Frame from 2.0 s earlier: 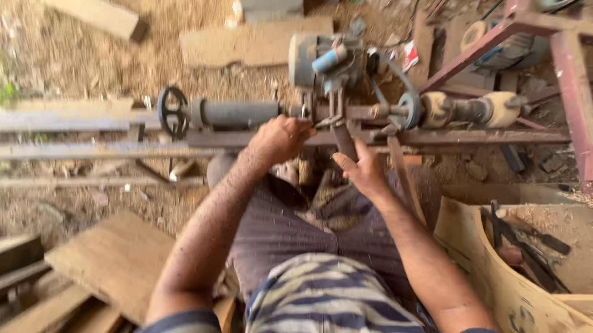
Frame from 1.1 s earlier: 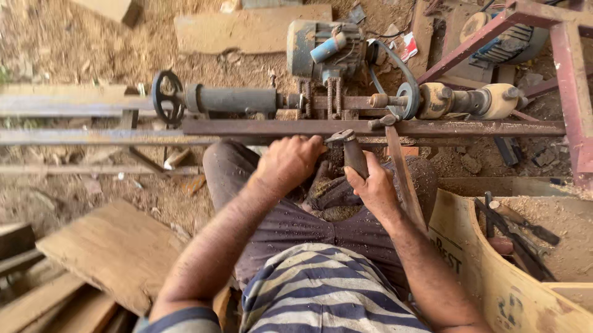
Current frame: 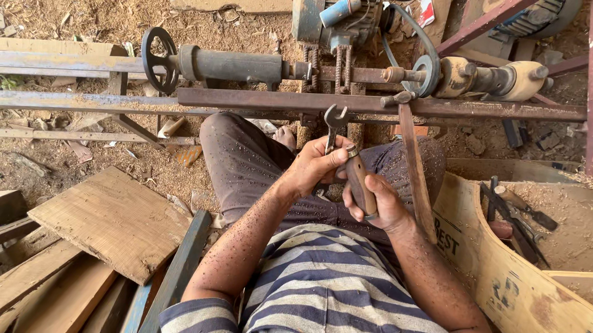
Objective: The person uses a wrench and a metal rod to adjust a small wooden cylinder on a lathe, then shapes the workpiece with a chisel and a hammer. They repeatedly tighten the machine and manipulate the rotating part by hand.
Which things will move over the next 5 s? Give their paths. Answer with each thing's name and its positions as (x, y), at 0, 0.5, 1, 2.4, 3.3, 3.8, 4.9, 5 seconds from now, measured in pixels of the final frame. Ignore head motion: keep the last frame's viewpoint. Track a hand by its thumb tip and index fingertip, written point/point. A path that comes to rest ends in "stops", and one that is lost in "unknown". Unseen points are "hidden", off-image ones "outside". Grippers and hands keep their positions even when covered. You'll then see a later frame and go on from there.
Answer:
steel open-ended wrench: (331, 143) (321, 149) (326, 151) (304, 82) (296, 95) stops
small wooden cylinder with metal ferrule: (360, 183) (359, 167) (356, 168) (368, 178) (344, 166) (337, 151) (307, 127) (309, 125)
wooden-handled chisel: (525, 207) (525, 207) (525, 207) (525, 207) (525, 207) hidden (378, 168) (378, 166)
left hand: (345, 151)/(354, 150) (337, 152)/(344, 149) (335, 154)/(349, 151) (296, 92)/(297, 86) (356, 165)/(352, 168) (348, 165)/(339, 153) (315, 133)/(305, 122) (312, 134)/(307, 127)
right hand: (375, 177)/(344, 178) (350, 181)/(362, 155) (353, 183)/(366, 156) (365, 179)/(367, 168) (392, 175)/(396, 171) (534, 166)/(534, 165) (383, 195)/(385, 169) (379, 192)/(382, 166)

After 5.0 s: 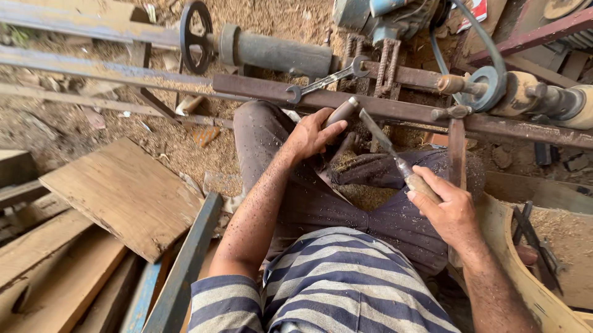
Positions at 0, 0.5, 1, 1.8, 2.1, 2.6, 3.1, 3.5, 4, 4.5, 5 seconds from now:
small wooden cylinder with metal ferrule: (340, 115) (341, 119) (346, 119) (349, 118) (351, 121) (344, 115) (344, 117) (347, 117) (345, 118) (358, 127) (362, 127)
wooden-handled chisel: (402, 165) (412, 162) (423, 163) (420, 162) (428, 164) (472, 130) (418, 158) (424, 153) (497, 109) (483, 152) (440, 113)
left hand: (343, 125)/(335, 117) (347, 125)/(339, 117) (352, 128)/(342, 118) (355, 127)/(343, 127) (356, 132)/(343, 126) (346, 122)/(345, 130) (348, 121)/(347, 127) (350, 124)/(349, 128) (349, 126)/(340, 132) (357, 140)/(350, 118) (357, 141)/(355, 118)
right hand: (410, 195)/(415, 168) (413, 186)/(416, 158) (421, 186)/(413, 160) (415, 187)/(415, 159) (422, 182)/(423, 158) (451, 155)/(467, 126) (419, 178)/(415, 152) (426, 171)/(422, 148) (505, 147)/(520, 126) (543, 136)/(502, 109) (491, 93)/(442, 75)

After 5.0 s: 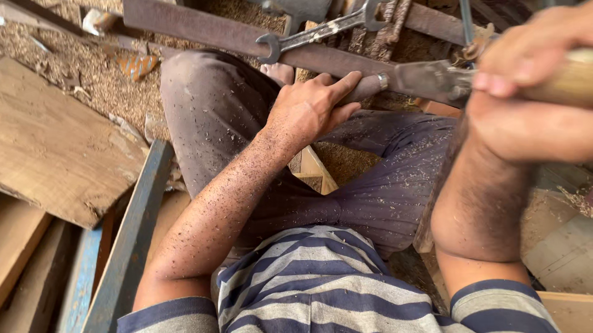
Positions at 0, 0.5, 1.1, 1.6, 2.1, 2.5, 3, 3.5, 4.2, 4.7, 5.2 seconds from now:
small wooden cylinder with metal ferrule: (363, 89) (364, 86) (365, 86) (362, 86) (362, 83) (362, 82) (361, 84) (364, 104) (368, 135) (353, 150) (375, 159)
wooden-handled chisel: (477, 81) (467, 71) (476, 77) (480, 60) (465, 47) (477, 47) (503, 81) (564, 124) outside (508, 153) hidden
left hand: (355, 110)/(354, 71) (356, 104)/(358, 66) (355, 106)/(356, 66) (353, 108)/(354, 66) (355, 104)/(356, 61) (353, 103)/(356, 63) (352, 103)/(356, 61) (303, 113)/(315, 95) (375, 149)/(382, 105) (355, 165)/(360, 130) (387, 168)/(382, 137)
right hand: outside/(548, 49) outside/(518, 35) outside/(527, 53) outside/(523, 13) (459, 49)/(452, 35) (476, 21)/(477, 23) (502, 68)/(488, 88) outside outside (524, 159)/(546, 155) (576, 173)/outside

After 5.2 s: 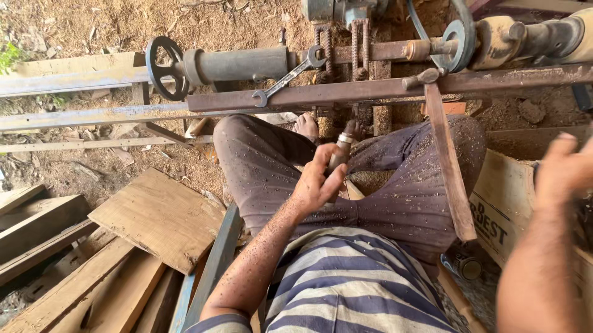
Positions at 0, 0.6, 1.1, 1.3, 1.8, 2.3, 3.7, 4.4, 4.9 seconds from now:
steel open-ended wrench: (289, 77) (289, 77) (289, 77) (289, 77) (289, 77) (289, 77) (289, 77) (274, 80) (392, 134)
small wooden cylinder with metal ferrule: (337, 162) (332, 162) (341, 174) (343, 176) (348, 181) (344, 196) (317, 175) (270, 188) (332, 95)
left hand: (345, 166)/(340, 147) (331, 164)/(324, 147) (332, 160)/(322, 156) (329, 158)/(330, 145) (337, 168)/(342, 153) (328, 166)/(327, 170) (298, 163)/(305, 152) (268, 173)/(274, 160) (343, 104)/(340, 78)
right hand: (571, 144)/(587, 129) (322, 197)/(322, 167) (338, 190)/(335, 165) (339, 195)/(337, 176) (347, 197)/(339, 191) (345, 209)/(337, 208) (333, 173)/(329, 166) (280, 68)/(281, 67) (393, 135)/(389, 128)

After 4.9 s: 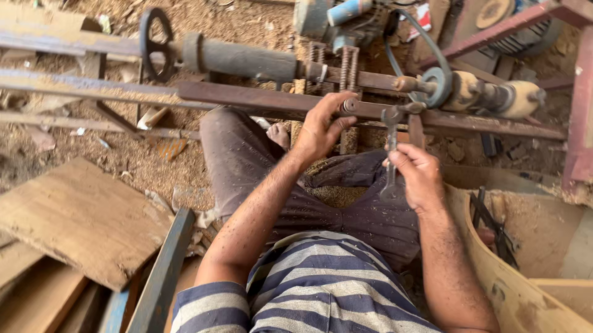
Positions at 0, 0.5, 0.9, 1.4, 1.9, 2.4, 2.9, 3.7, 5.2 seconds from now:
steel open-ended wrench: (391, 153) (363, 154) (350, 152) (344, 150) (402, 171) (357, 152) (353, 149) (336, 118) (339, 109)
small wooden cylinder with metal ferrule: (345, 109) (355, 111) (355, 111) (360, 108) (355, 108) (354, 111) (361, 108) (351, 114) (349, 111)
wooden-handled ball-peen hammer: (417, 137) (417, 137) (417, 137) (417, 137) (417, 137) (417, 137) (417, 137) (417, 154) (424, 115)
left hand: (354, 119)/(355, 95) (362, 122)/(370, 94) (352, 122)/(364, 90) (362, 111)/(363, 89) (354, 116)/(361, 93) (355, 116)/(361, 93) (353, 106)/(361, 91) (341, 119)/(333, 136) (342, 112)/(337, 117)
right hand: (392, 154)/(387, 147) (367, 155)/(361, 148) (355, 148)/(350, 145) (347, 144)/(343, 143) (414, 170)/(406, 167) (359, 163)/(362, 137) (353, 158)/(350, 141) (409, 144)/(424, 131) (419, 129)/(434, 97)

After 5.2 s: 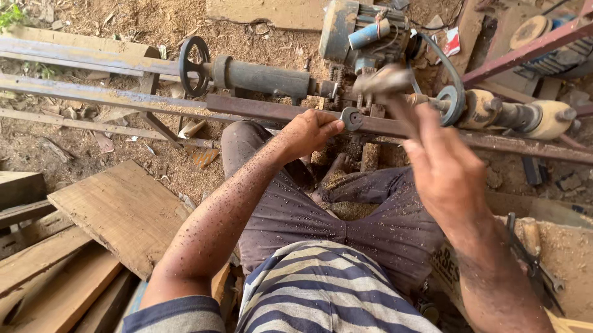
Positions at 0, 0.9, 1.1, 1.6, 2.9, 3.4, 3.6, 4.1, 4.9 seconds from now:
steel open-ended wrench: (341, 120) (339, 112) (339, 110) (340, 110) (338, 111) (340, 109) (339, 108) (340, 109) (327, 100)
small wooden cylinder with metal ferrule: (350, 122) (346, 119) (342, 120) (347, 118) (344, 119) (346, 121) (346, 119) (347, 122) (367, 162)
wooden-handled ball-peen hammer: (412, 125) (450, 123) (396, 129) (400, 123) (424, 117) (395, 132) (419, 174) (423, 169) (423, 169)
left hand: (341, 122)/(339, 128) (339, 115)/(338, 128) (341, 109)/(340, 124) (341, 111)/(339, 125) (336, 118)/(335, 125) (341, 109)/(336, 118) (338, 115)/(335, 121) (340, 113)/(334, 120) (322, 117)/(320, 110)
right hand: (407, 138)/(420, 108) (435, 140)/(458, 112) (389, 141)/(400, 104) (399, 138)/(404, 104) (414, 130)/(442, 97) (386, 142)/(398, 105) (401, 155)/(406, 134) (336, 142)/(357, 103) (355, 169)/(359, 150)

